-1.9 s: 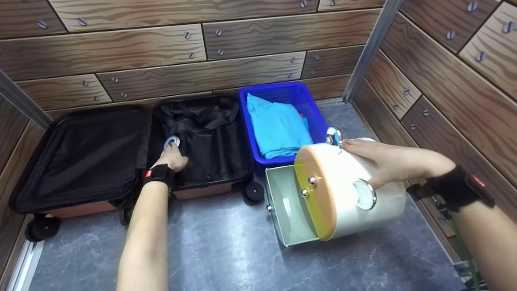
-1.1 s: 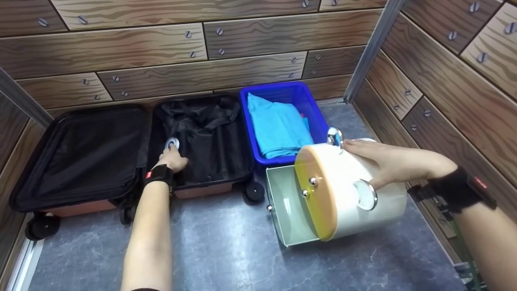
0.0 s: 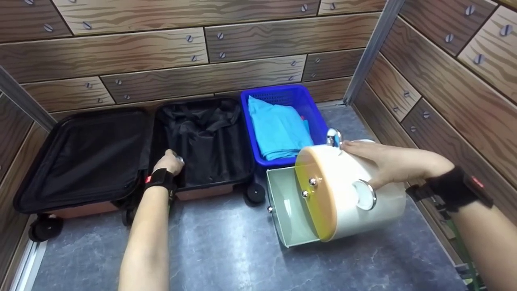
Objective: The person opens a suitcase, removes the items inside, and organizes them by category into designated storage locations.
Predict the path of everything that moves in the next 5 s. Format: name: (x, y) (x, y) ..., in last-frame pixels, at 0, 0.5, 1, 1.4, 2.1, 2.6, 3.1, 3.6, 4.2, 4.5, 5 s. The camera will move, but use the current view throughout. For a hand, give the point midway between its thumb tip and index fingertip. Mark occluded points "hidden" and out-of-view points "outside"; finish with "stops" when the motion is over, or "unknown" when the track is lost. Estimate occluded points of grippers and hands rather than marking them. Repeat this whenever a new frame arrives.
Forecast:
small round jar with blue center: (179, 160) (208, 143) (273, 162) (292, 199) (298, 211) (297, 212) (295, 209) (295, 209) (295, 209) (295, 209) hidden
green organizer drawer: (290, 208) (290, 208) (290, 208) (290, 208) (290, 208) (290, 208) (290, 208) (290, 208) (291, 208) (294, 206) (301, 205)
left hand: (188, 163) (219, 151) (280, 167) (296, 205) (297, 218) (296, 216) (297, 203) (273, 209) (284, 210) (289, 209) (301, 207)

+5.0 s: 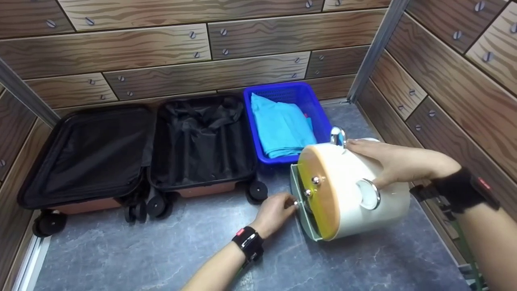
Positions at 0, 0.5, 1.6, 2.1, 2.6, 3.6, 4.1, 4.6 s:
white oval cosmetics organizer: (353, 192) (353, 192) (353, 192) (353, 192) (353, 192) (353, 190) (363, 188) (372, 185)
green organizer drawer: (304, 204) (308, 207) (307, 208) (309, 215) stops
left hand: (303, 206) (309, 205) (311, 206) (264, 169) (212, 158) (201, 170) (202, 171) unknown
right hand: (359, 169) (358, 169) (359, 169) (355, 157) (342, 138) (345, 143) (356, 142) (367, 140)

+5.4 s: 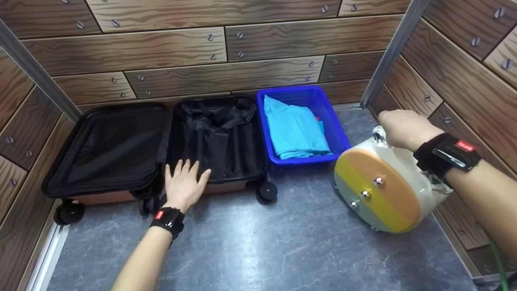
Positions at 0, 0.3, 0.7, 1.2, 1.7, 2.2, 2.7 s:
white oval cosmetics organizer: (389, 184) (392, 180) (393, 173) (395, 157) (392, 143) (387, 129) (383, 121)
right hand: (393, 137) (391, 132) (390, 128) (388, 124) (389, 118) (386, 108) (382, 95)

